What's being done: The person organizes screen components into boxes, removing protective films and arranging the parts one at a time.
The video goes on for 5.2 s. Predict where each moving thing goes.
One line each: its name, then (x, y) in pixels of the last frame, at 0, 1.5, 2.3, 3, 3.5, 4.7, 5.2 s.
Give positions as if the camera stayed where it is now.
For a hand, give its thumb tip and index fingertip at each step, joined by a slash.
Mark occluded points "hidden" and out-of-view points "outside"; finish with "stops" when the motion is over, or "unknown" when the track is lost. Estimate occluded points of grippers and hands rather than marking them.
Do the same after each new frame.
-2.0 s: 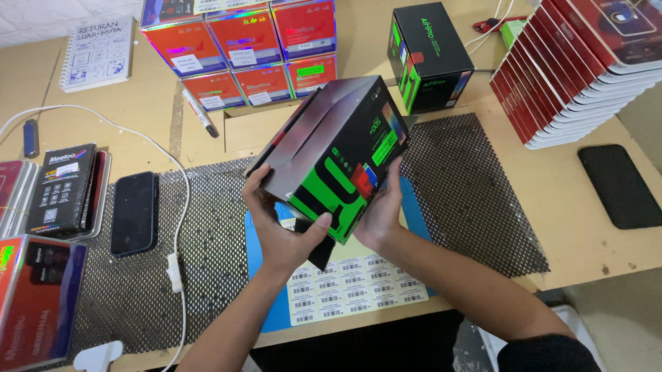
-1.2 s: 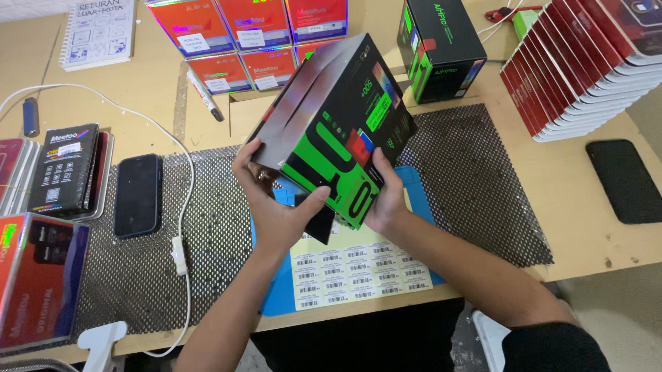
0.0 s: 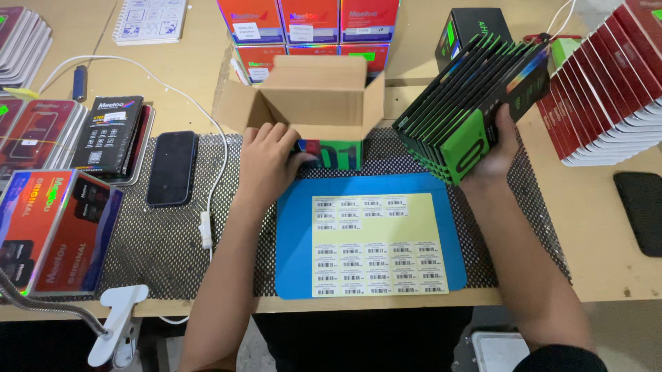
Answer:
stack of black and green screen packets: (471, 109) (387, 168) (487, 123) (461, 124) (415, 110) stops
single black and green screen packet: hidden hidden hidden hidden (444, 119) (345, 187) (351, 175)
left hand: (315, 162)/(295, 150) (381, 234)/(348, 152) (466, 189)/(423, 131) (435, 130)/(404, 159) (333, 153)/(330, 150) (346, 213)/(374, 173) (350, 206)/(361, 160)
right hand: (512, 108)/(478, 93) (378, 208)/(381, 139) (456, 162)/(460, 131) (430, 127)/(443, 132) (446, 138)/(458, 111) (385, 192)/(386, 195) (414, 168)/(411, 178)

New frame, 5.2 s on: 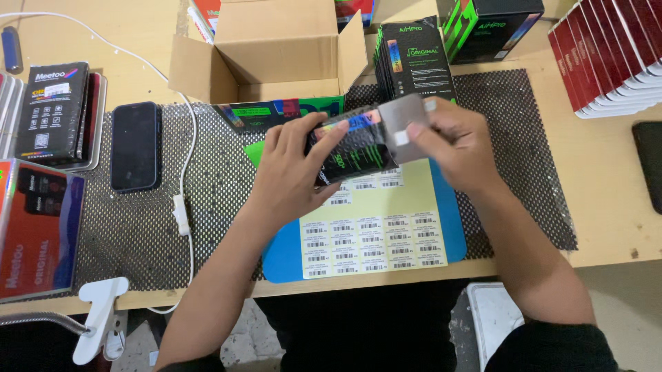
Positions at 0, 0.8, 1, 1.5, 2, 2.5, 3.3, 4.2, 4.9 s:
single black and green screen packet: (336, 148) (299, 163) stops
phone screen with flex cable: (403, 129) (387, 174) (337, 121) (359, 128) (389, 98) (384, 102) (379, 109) (378, 106) (423, 47)
left hand: (338, 182)/(346, 131) (352, 184)/(367, 196) (311, 152)/(333, 146) (351, 192)/(351, 172) (365, 196)/(374, 194) (354, 196)/(377, 208) (356, 197)/(374, 208) (365, 194)/(365, 182) (360, 182)/(372, 172)
right hand: (410, 136)/(406, 147) (406, 135)/(407, 151) (370, 186)/(359, 162) (384, 191)/(373, 172) (401, 170)/(399, 149) (403, 174)/(400, 146) (395, 179)/(392, 155) (382, 180)/(377, 155) (406, 140)/(410, 110)

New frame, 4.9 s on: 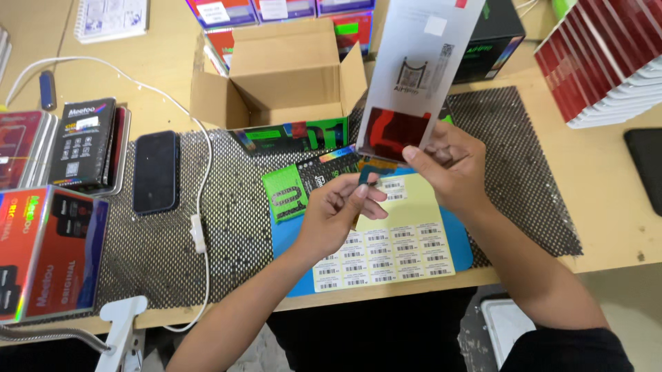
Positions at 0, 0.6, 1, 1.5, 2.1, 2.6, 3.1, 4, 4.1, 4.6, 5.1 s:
phone screen with flex cable: (418, 70) (459, 37) (422, 62) (386, 91) (355, 138) (343, 183) (304, 166) (360, 201) (360, 199) (313, 170) (332, 162)
left hand: (367, 194)/(378, 185) (380, 216)/(381, 200) (382, 242)/(383, 228) (373, 232)/(368, 221) (364, 210)/(374, 208) (360, 212)/(357, 214) (233, 174)/(245, 162) (375, 258)/(370, 274) (376, 253)/(372, 232) (337, 237)/(323, 222) (354, 237)/(318, 206)
right hand: (408, 153)/(409, 126) (440, 108)/(448, 79) (412, 138)/(418, 113) (390, 171)/(389, 144) (382, 182)/(365, 168) (380, 208)/(363, 212) (378, 187)/(393, 157) (391, 154)/(393, 153) (377, 175)/(380, 173) (423, 179)/(418, 176) (446, 148)/(448, 141)

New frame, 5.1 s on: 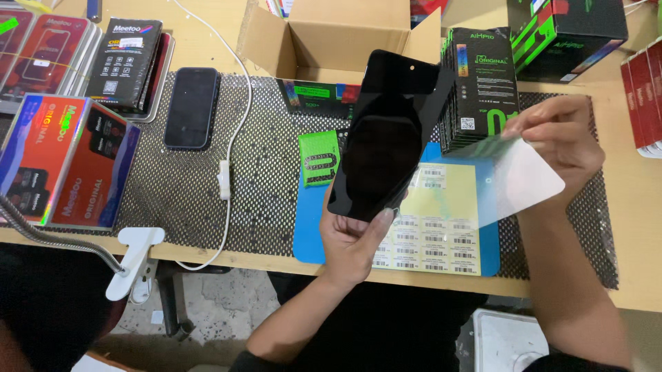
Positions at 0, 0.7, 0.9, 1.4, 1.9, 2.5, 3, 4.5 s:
phone screen with flex cable: (385, 136) (370, 178) (365, 175) (415, 181) (426, 188) (407, 191) (406, 177) (407, 164)
left hand: (389, 219)/(358, 179) (372, 244)/(345, 208) (369, 242)/(338, 202) (388, 232)/(382, 187) (356, 183)/(379, 174) (328, 176)/(349, 175) (352, 206)/(367, 191) (377, 223)/(362, 186)
right hand: (519, 147)/(522, 139) (513, 228)/(510, 227) (514, 227)/(513, 224) (491, 142)/(497, 148) (520, 144)/(518, 152) (487, 192)/(493, 192) (489, 165)/(498, 174) (483, 138)/(488, 138)

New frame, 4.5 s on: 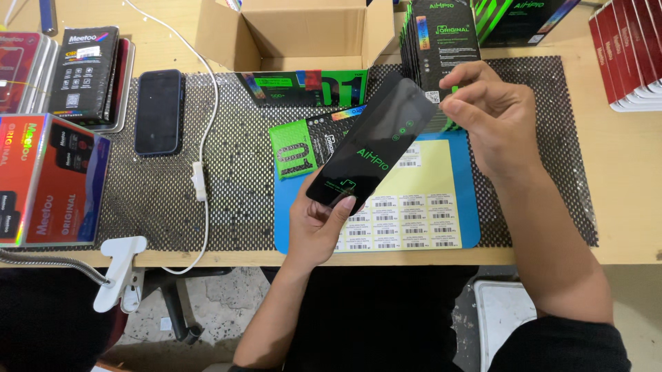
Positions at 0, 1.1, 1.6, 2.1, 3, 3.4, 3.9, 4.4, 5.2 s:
phone screen with flex cable: (372, 145) (354, 141) (364, 151) (352, 148) (356, 170) (353, 181) (356, 182) (361, 183) (367, 182)
left hand: (351, 206)/(334, 172) (332, 201)/(319, 164) (338, 208)/(329, 168) (344, 212)/(320, 183) (333, 196)/(349, 206) (341, 193)/(354, 200) (345, 196)/(356, 205) (353, 200)/(360, 215) (358, 199)/(346, 227)
right hand: (443, 109)/(447, 109) (392, 169)/(363, 147) (450, 132)/(433, 74) (378, 169)/(366, 148) (373, 182)/(370, 170) (370, 192)/(369, 183) (364, 181)/(373, 184) (359, 178)/(373, 183) (372, 167)/(398, 184)

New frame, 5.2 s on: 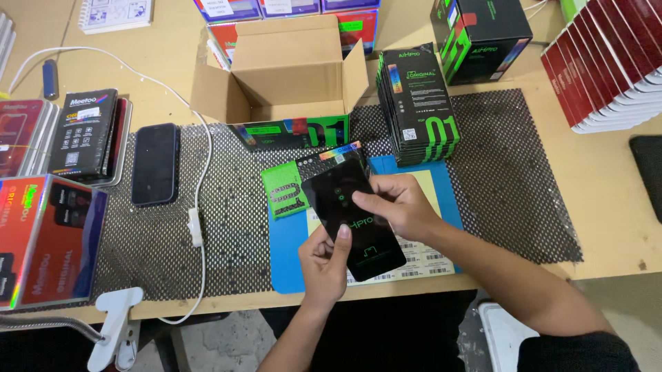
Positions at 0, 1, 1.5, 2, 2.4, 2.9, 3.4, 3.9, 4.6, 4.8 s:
phone screen with flex cable: (354, 218) (355, 218) (359, 218) (353, 216) (363, 217) (370, 218) (379, 230) (372, 225) (362, 201) (350, 190)
left hand: (347, 235)/(338, 263) (346, 232)/(350, 250) (348, 233)/(353, 250) (343, 225)/(353, 235) (359, 232)/(368, 247) (358, 234)/(364, 253) (374, 241)/(378, 250) (360, 236)/(368, 210) (330, 232)/(361, 218) (336, 221)/(348, 204)
right hand: (357, 203)/(383, 218) (370, 185)/(381, 208) (369, 187)/(376, 206) (383, 171)/(360, 160) (372, 190)/(375, 199) (393, 162)/(389, 188) (380, 189)/(373, 182) (418, 146)/(373, 159) (385, 190)/(389, 188) (368, 212)/(362, 196)

